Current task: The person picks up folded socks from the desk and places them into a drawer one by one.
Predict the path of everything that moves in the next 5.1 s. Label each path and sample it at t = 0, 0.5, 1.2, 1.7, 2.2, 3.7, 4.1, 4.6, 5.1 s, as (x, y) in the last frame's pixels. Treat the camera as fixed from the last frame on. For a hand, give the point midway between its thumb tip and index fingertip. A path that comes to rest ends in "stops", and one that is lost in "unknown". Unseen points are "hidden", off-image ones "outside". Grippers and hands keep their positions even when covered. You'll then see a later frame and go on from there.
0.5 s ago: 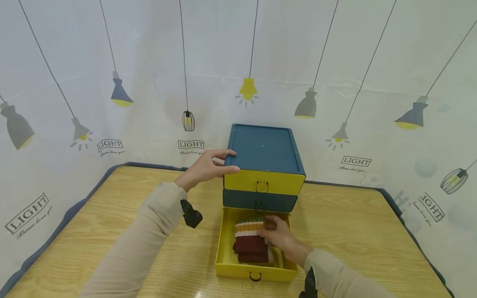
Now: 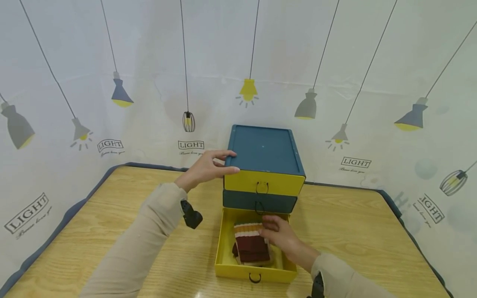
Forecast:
folded maroon sock with striped cuff: (250, 239) (251, 241) (251, 241) (251, 241) (251, 241) (252, 226) hidden hidden hidden
yellow drawer with black loop handle: (256, 248) (256, 248) (256, 248) (256, 249) (257, 248) (257, 236) (257, 225) (256, 217) (257, 217)
right hand: (261, 221) (264, 240) (261, 277) (254, 278) (253, 278) (257, 252) (257, 234) (257, 222) (257, 220)

